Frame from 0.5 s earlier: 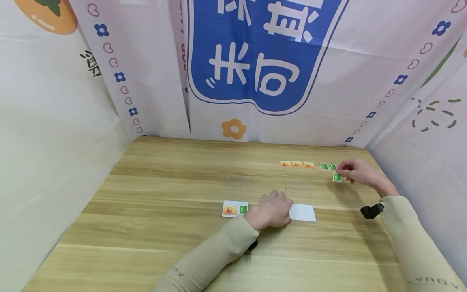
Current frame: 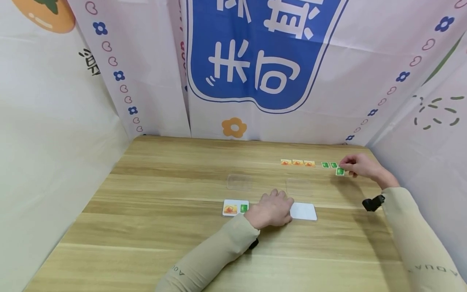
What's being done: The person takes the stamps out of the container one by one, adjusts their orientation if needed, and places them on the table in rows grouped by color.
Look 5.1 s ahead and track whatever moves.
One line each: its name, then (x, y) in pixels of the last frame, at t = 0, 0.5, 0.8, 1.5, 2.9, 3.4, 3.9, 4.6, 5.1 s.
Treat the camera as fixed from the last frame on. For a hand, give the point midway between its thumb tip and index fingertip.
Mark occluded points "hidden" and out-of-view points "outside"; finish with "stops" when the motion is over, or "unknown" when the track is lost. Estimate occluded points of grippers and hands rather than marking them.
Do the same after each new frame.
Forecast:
right hand: (332, 167) (335, 163) (335, 162) (334, 160) (333, 161) (333, 161) (334, 162) (335, 161) (336, 157)

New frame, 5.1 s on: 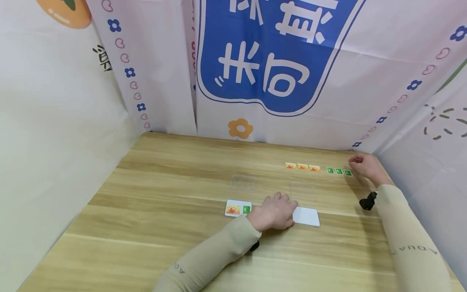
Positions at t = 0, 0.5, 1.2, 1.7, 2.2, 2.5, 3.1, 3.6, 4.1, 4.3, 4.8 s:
left hand: (288, 215) (288, 212) (281, 202) (276, 201) (272, 201) (268, 198) (261, 196) (254, 193) (247, 195) (244, 196) (237, 196)
right hand: (342, 162) (340, 158) (334, 159) (325, 159) (308, 160) (302, 160) (293, 163) (284, 167) (273, 168) (269, 170) (260, 177)

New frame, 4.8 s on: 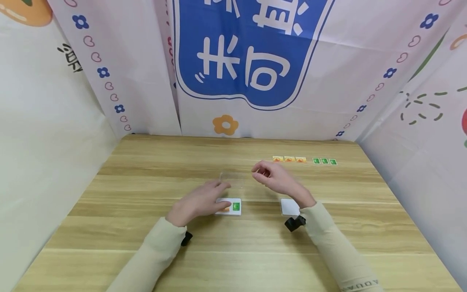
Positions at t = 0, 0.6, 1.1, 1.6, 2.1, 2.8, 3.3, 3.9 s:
left hand: (225, 195) (220, 198) (217, 200) (215, 204) unknown
right hand: (246, 174) (237, 183) (229, 191) (224, 197) (222, 201) (222, 204) stops

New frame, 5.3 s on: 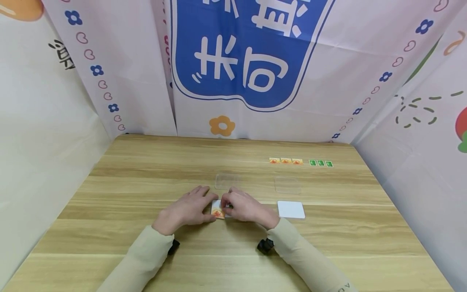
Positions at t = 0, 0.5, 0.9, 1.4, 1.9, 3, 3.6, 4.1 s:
orange stamp: (218, 213) (218, 214) (218, 214) (219, 214) (218, 214) (222, 209) (226, 204) (230, 199)
right hand: (216, 210) (215, 212) (215, 211) (215, 210) (216, 212) (220, 207) (223, 202) (227, 198)

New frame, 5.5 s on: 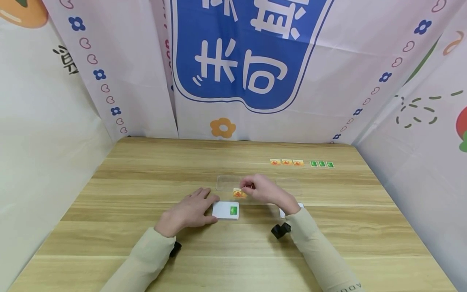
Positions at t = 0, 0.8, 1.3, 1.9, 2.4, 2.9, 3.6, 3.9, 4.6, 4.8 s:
orange stamp: (239, 193) (247, 186) (248, 186) (250, 185) (253, 181) (255, 177) (256, 173) (256, 171) (257, 167) (257, 166)
right hand: (235, 191) (242, 183) (243, 182) (244, 182) (248, 178) (250, 175) (251, 170) (252, 168) (253, 164) (252, 164)

